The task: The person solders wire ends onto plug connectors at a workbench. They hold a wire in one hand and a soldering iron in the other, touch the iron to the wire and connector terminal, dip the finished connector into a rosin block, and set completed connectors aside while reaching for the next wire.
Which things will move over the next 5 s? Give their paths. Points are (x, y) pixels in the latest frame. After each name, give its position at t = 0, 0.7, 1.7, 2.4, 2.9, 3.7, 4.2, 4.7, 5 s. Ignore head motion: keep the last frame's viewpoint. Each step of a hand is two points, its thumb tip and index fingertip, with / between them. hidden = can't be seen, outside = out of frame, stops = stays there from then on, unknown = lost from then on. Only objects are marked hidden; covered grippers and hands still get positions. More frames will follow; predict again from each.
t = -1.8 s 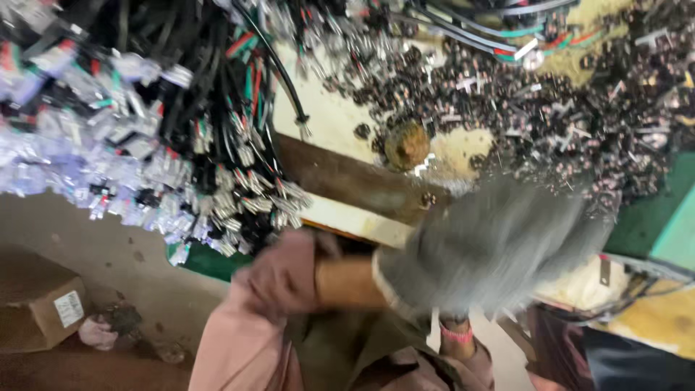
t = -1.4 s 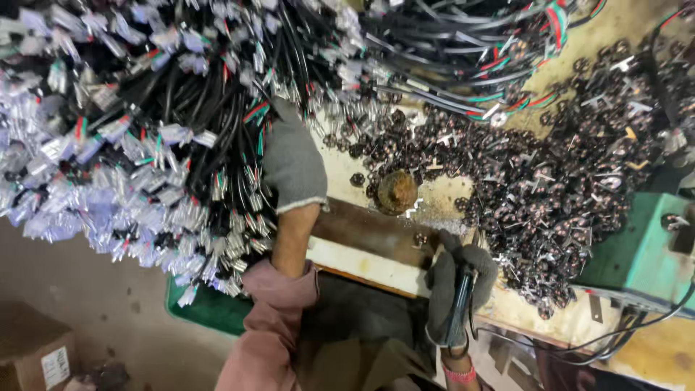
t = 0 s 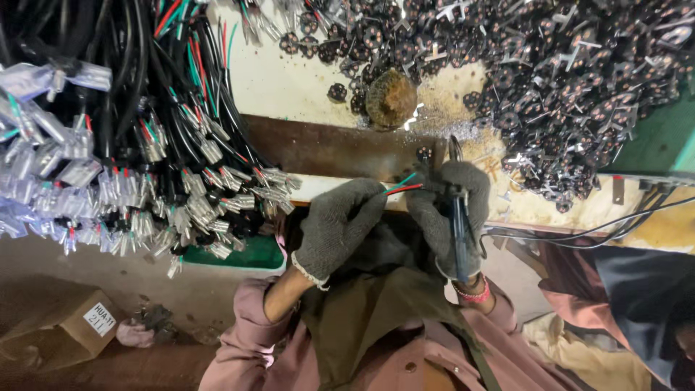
blue-handled soldering iron: (458, 217) (459, 226) (462, 242) (467, 224) (471, 228) (445, 210) (464, 236) (454, 235) (445, 236)
black cable with red and green wires: (393, 189) (402, 197) (401, 206) (403, 201) (383, 188) (379, 166) (395, 171) stops
round black plug connector: (425, 155) (425, 155) (425, 155) (425, 155) (425, 155) (410, 166) (402, 170) stops
left hand: (380, 199)/(378, 191) (385, 203)/(385, 193) (389, 217)/(395, 205) (392, 213)/(392, 198) (389, 186)/(383, 178) (376, 168)/(369, 164) (393, 179)/(387, 174) (394, 184)/(391, 173) (400, 186)/(394, 174)
right hand: (416, 195)/(447, 177) (405, 197)/(435, 187) (408, 221)/(431, 201) (415, 214)/(452, 184) (437, 186)/(477, 177) (414, 180)/(438, 170) (443, 212)/(451, 190) (429, 217)/(437, 203) (424, 222)/(432, 206)

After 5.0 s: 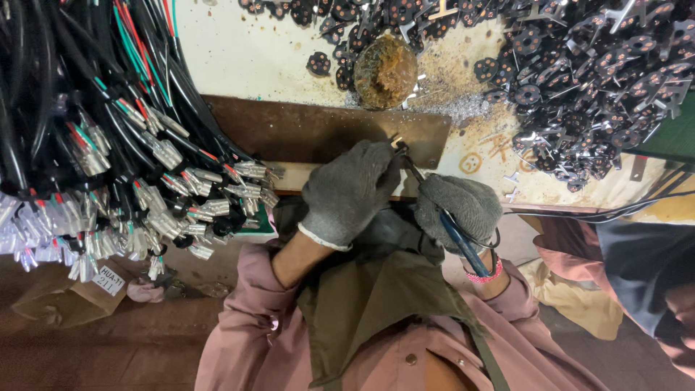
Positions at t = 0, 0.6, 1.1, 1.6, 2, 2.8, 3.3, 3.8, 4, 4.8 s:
blue-handled soldering iron: (446, 217) (451, 215) (449, 216) (448, 217) (449, 219) (455, 212) (453, 211) (458, 216) (516, 220) (478, 206)
right hand: (424, 202)/(433, 185) (423, 200)/(432, 182) (423, 201)/(433, 184) (424, 203)/(431, 188) (424, 200)/(431, 185) (429, 188)/(436, 175) (425, 193)/(433, 180) (452, 189)/(457, 180) (503, 190)/(506, 184) (445, 164)/(453, 162)

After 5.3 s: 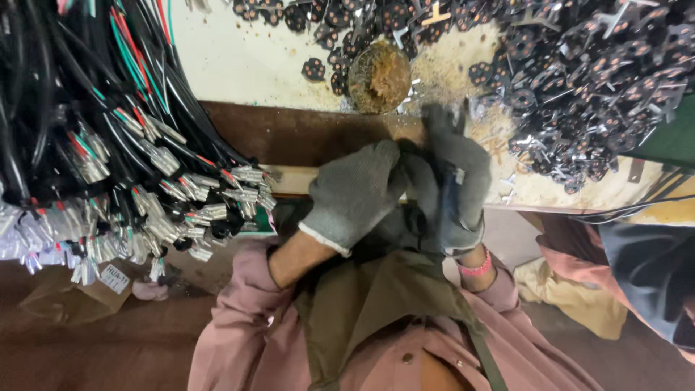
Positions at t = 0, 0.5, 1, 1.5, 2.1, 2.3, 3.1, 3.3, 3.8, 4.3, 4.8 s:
blue-handled soldering iron: (451, 190) (440, 218) (459, 222) (470, 206) (473, 218) (474, 207) (429, 202) (436, 200) (436, 198) (439, 196) (443, 220)
black cable with red and green wires: (391, 164) (388, 165) (393, 174) (398, 179) (381, 157) (334, 95) (391, 183) (398, 187) (397, 162) (396, 159) (392, 158)
round black plug connector: (395, 157) (391, 155) (392, 163) (400, 160) (374, 145) (315, 72) (386, 165) (396, 156) stops
left hand: (400, 171)/(389, 162) (382, 173)/(382, 170) (382, 189)/(385, 180) (388, 188)/(390, 181) (373, 161)/(369, 156) (340, 115)/(336, 108) (382, 188)/(382, 177) (383, 191)/(385, 175) (386, 170)/(383, 157) (389, 165)/(384, 153) (391, 165)/(384, 152)
right hand: (422, 160)/(448, 143) (398, 192)/(402, 174) (402, 183)/(432, 171) (412, 189)/(430, 170) (429, 168)/(454, 161) (431, 166)/(458, 161) (398, 188)/(412, 158) (399, 182)/(415, 157) (396, 174)/(409, 152) (397, 172)/(402, 149) (418, 207)/(428, 190)

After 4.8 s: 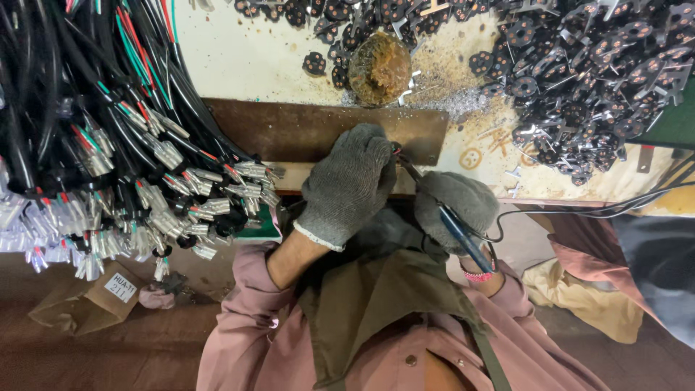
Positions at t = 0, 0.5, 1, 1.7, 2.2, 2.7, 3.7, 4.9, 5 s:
blue-handled soldering iron: (446, 215) (441, 218) (447, 216) (441, 215) (442, 219) (467, 215) (484, 176) (422, 200) (462, 183)
black cable with red and green wires: (393, 153) (394, 153) (394, 155) (395, 155) (396, 158) (396, 154) (358, 147) stops
round black plug connector: (395, 149) (396, 149) (398, 152) (397, 150) (398, 155) (398, 150) (361, 143) stops
left hand: (392, 160)/(385, 147) (388, 169)/(391, 152) (391, 166)/(390, 150) (394, 174)/(392, 155) (394, 177)/(390, 158) (393, 170)/(395, 152) (358, 155)/(352, 147) (348, 144)/(347, 146) (347, 144)/(346, 146)
right hand: (421, 203)/(430, 185) (407, 206)/(422, 187) (413, 205)/(425, 184) (411, 201)/(424, 183) (412, 204)/(427, 189) (448, 187)/(455, 172) (432, 137)/(452, 130) (414, 165)/(405, 143) (437, 149)/(440, 131)

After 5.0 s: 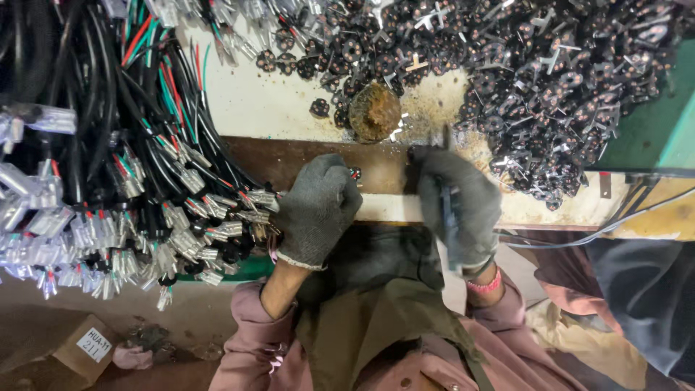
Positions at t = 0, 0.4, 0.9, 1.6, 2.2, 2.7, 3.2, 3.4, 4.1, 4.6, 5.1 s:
blue-handled soldering iron: (450, 209) (466, 228) (463, 217) (472, 213) (467, 206) (432, 242) (432, 257) (438, 263) (445, 245) (447, 247) (424, 244)
black cable with red and green wires: (352, 177) (393, 182) (358, 197) hidden hidden hidden hidden hidden hidden hidden hidden
round black plug connector: (355, 174) (395, 180) (387, 183) hidden hidden hidden hidden hidden hidden hidden hidden
black cable with red and green wires: hidden hidden hidden hidden hidden (383, 224) (380, 224) (389, 221) (391, 213) (367, 210) (376, 213)
left hand: (346, 178)/(345, 179) (383, 185)/(380, 186) (353, 211)/(352, 192) (292, 15)/outside (361, 219)/(345, 160) (374, 237)/(374, 219) (362, 232)/(364, 220) (374, 228)/(376, 215) (378, 225)/(383, 207) (360, 219)/(362, 210) (367, 224)/(372, 212)
right hand: (425, 179)/(426, 164) (444, 200)/(451, 188) (432, 182)/(465, 173) (448, 173)/(467, 170) (446, 179)/(459, 167) (395, 217)/(406, 211) (389, 229)/(400, 216) (392, 229)/(410, 220) (391, 217)/(408, 207) (383, 226)/(391, 211) (383, 230)/(390, 207)

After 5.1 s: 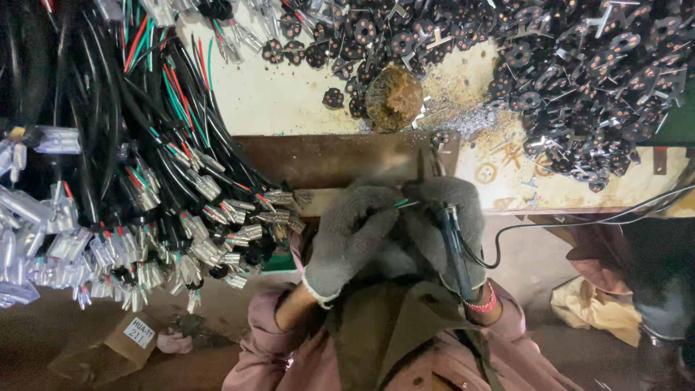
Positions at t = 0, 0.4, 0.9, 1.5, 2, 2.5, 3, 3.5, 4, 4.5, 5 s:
blue-handled soldering iron: (452, 234) (463, 235) (472, 228) (486, 218) (471, 209) (467, 219) (464, 230) (461, 231) (464, 228) (465, 229) (453, 237)
black cable with red and green wires: (400, 204) (403, 207) (407, 207) (393, 180) (387, 140) (402, 164) (407, 167) stops
round black plug connector: (439, 138) (439, 138) (439, 138) (439, 138) (426, 156) (412, 162) stops
left hand: (391, 217)/(395, 204) (391, 221)/(398, 209) (396, 221)/(398, 211) (391, 189)/(382, 182) (386, 155)/(374, 146) (397, 177)/(394, 168) (403, 177)/(401, 167) (407, 173)/(397, 176) (410, 176)/(401, 174) (409, 177)/(405, 166) (406, 182)/(399, 176)
right hand: (407, 221)/(414, 196) (410, 214)/(421, 197) (413, 213)/(420, 198) (437, 177)/(454, 169) (430, 170)/(446, 156) (418, 195)/(442, 166) (428, 216)/(446, 191) (426, 218)/(442, 194) (428, 216)/(442, 197) (430, 216)/(443, 199) (422, 218)/(433, 203)

